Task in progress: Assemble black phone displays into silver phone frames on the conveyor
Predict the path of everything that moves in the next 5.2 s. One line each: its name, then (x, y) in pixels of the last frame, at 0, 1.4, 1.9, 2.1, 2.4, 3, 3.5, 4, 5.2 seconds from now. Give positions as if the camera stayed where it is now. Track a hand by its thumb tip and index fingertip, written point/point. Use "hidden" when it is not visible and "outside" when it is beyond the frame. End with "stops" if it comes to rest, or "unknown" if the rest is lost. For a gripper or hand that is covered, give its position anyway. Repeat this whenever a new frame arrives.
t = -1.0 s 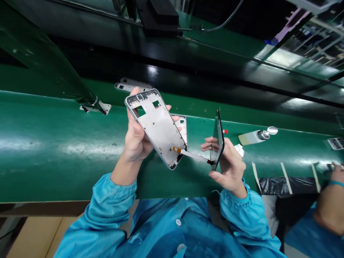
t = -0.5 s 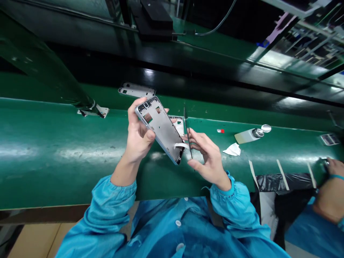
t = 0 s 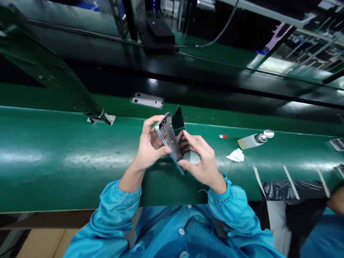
silver phone frame: (170, 142) (185, 133) (176, 122) (182, 122) (192, 132) (220, 186) (212, 172) (200, 151) (183, 133)
black phone display: (180, 133) (186, 134) (176, 124) (182, 123) (193, 132) (220, 187) (212, 174) (200, 151) (183, 133)
right hand: (176, 163)/(181, 130) (182, 147)/(175, 128) (169, 140)/(175, 121) (173, 140)/(177, 119) (176, 151)/(183, 121) (275, 167)/(228, 168) (239, 144)/(210, 144) unknown

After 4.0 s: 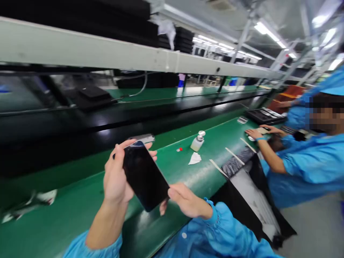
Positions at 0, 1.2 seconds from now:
silver phone frame: (145, 176) (132, 170)
black phone display: (145, 176) (132, 170)
left hand: (127, 141)/(137, 144) (81, 152)/(114, 139)

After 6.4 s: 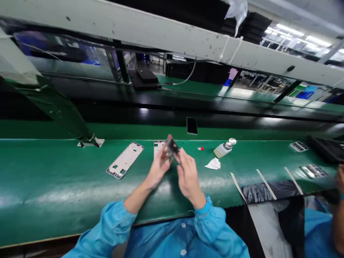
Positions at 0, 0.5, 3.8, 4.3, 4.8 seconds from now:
black phone display: (173, 148) (167, 162) (201, 163) (180, 158) (184, 161)
right hand: (179, 169)/(179, 154) (169, 155)/(169, 150) (199, 157)/(191, 146) (184, 181)/(181, 158) (184, 190)/(182, 159)

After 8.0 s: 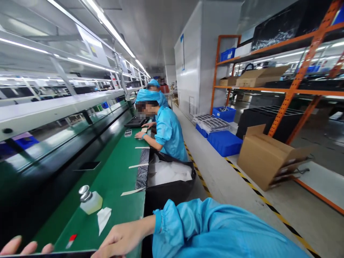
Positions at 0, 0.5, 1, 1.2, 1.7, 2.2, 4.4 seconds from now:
silver phone frame: (51, 255) outside outside outside outside outside (35, 219)
black phone display: (51, 255) outside outside outside outside outside (35, 219)

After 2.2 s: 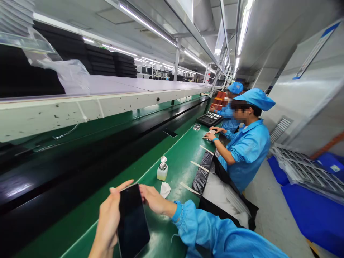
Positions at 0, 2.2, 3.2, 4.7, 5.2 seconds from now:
silver phone frame: (132, 221) (147, 155) stops
black phone display: (132, 221) (147, 155) stops
left hand: (114, 182)/(129, 184) (120, 170)/(114, 168) unknown
right hand: (131, 191)/(135, 209) (112, 248)/(128, 256) unknown

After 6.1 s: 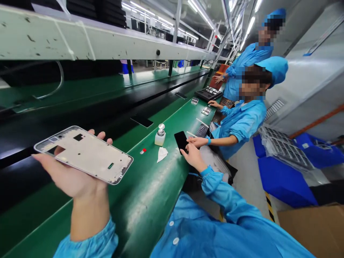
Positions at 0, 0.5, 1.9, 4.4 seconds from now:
silver phone frame: (84, 154) (104, 153) (128, 152) outside
black phone display: (182, 142) (181, 140) (133, 138) (119, 187)
left hand: (35, 161)/(86, 132) (72, 144)/(113, 128) (143, 163)/(143, 147) (88, 195)/(133, 165)
right hand: (181, 151)/(184, 151) (180, 142)/(183, 142) (150, 136)/(145, 134) (149, 172)/(149, 186)

